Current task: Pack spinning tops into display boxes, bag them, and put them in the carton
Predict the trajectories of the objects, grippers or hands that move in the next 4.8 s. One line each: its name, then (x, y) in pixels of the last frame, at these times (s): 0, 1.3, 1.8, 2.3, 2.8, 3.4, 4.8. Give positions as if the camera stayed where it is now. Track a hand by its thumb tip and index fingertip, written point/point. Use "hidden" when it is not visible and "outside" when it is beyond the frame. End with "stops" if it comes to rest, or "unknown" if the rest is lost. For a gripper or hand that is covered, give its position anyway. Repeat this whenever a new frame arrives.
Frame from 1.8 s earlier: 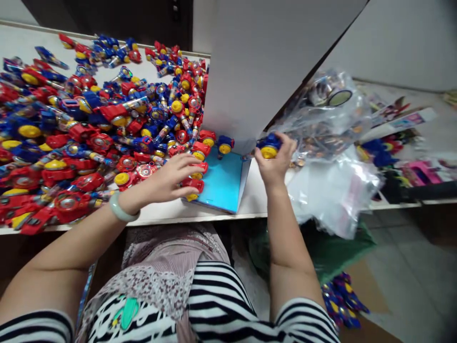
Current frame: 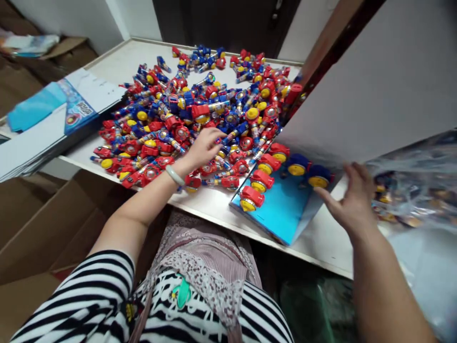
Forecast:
blue spinning top with yellow disc: hidden (306, 190) (310, 186) (306, 186) (304, 186) (285, 183) (294, 189)
left hand: (224, 151)/(231, 143) (229, 147)/(228, 146) (221, 150)/(221, 149) (221, 153)/(222, 152) (223, 156)/(222, 156) (218, 152)/(218, 152) (289, 191)/(297, 186)
right hand: (310, 186)/(335, 162) (295, 191)/(319, 180) (295, 191)/(317, 177) (293, 191)/(312, 175) (296, 190)/(316, 175) (286, 194)/(291, 173) (334, 206)/(357, 192)

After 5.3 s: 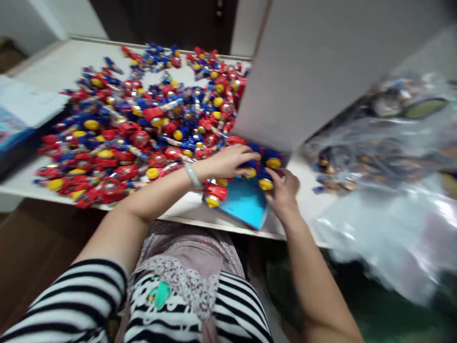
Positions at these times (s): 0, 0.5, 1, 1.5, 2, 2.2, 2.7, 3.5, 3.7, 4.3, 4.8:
blue spinning top with yellow disc: hidden hidden (209, 153) (233, 174) (251, 190) (253, 189) (242, 185) stops
blue spinning top with yellow disc: hidden hidden hidden hidden (120, 132) (134, 125) (206, 160) (248, 214) (234, 208) stops
red spinning top with yellow disc: hidden hidden hidden hidden hidden hidden hidden hidden hidden (169, 164) (282, 180)
left hand: (250, 169)/(261, 158) (169, 141)/(173, 141) (192, 169)/(195, 173) (138, 156)/(143, 148) (100, 134)/(90, 122) (95, 145)/(80, 132) (165, 165)/(166, 159) (213, 198)/(224, 184) (214, 199)/(227, 184) (172, 173)/(171, 161) (185, 175)/(183, 165)
right hand: (263, 185)/(264, 167) (254, 188)/(253, 174) (196, 174)/(227, 137) unknown

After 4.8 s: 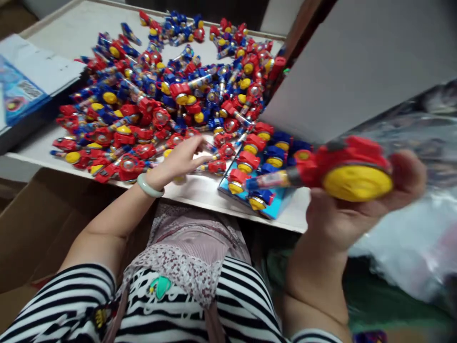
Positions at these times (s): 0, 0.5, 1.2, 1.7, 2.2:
red spinning top with yellow disc: (350, 171) (313, 206) (286, 190) (292, 193) (292, 193)
red spinning top with yellow disc: hidden (198, 143) (213, 140) (373, 236) (281, 214)
left hand: (210, 159)/(208, 149) (198, 156)/(196, 149) (215, 162)/(212, 159) (276, 198)/(283, 185) (257, 194)/(261, 186)
right hand: (308, 184)/(381, 149) (292, 202)/(330, 200) (281, 201)/(296, 181) (324, 228)/(394, 221) (282, 219)/(294, 207)

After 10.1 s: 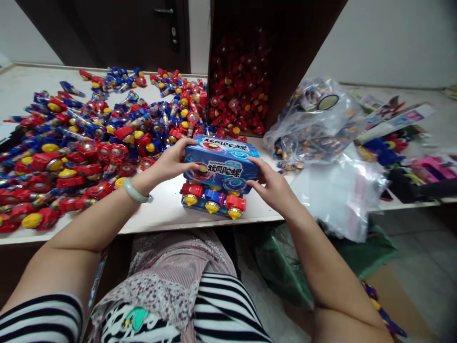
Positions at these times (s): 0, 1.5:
left hand: (200, 167)/(197, 145) (179, 185)/(184, 168)
right hand: (250, 182)/(247, 157) (249, 205)/(248, 188)

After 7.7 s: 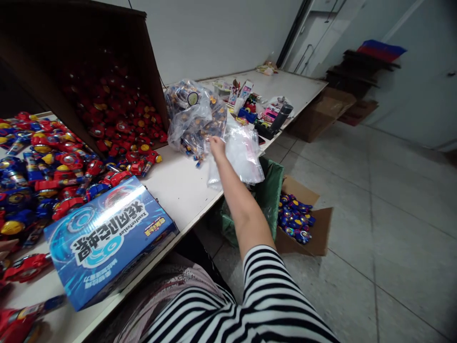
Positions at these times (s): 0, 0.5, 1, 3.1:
clear plastic bag: (234, 157) (176, 170) (52, 197) (81, 127)

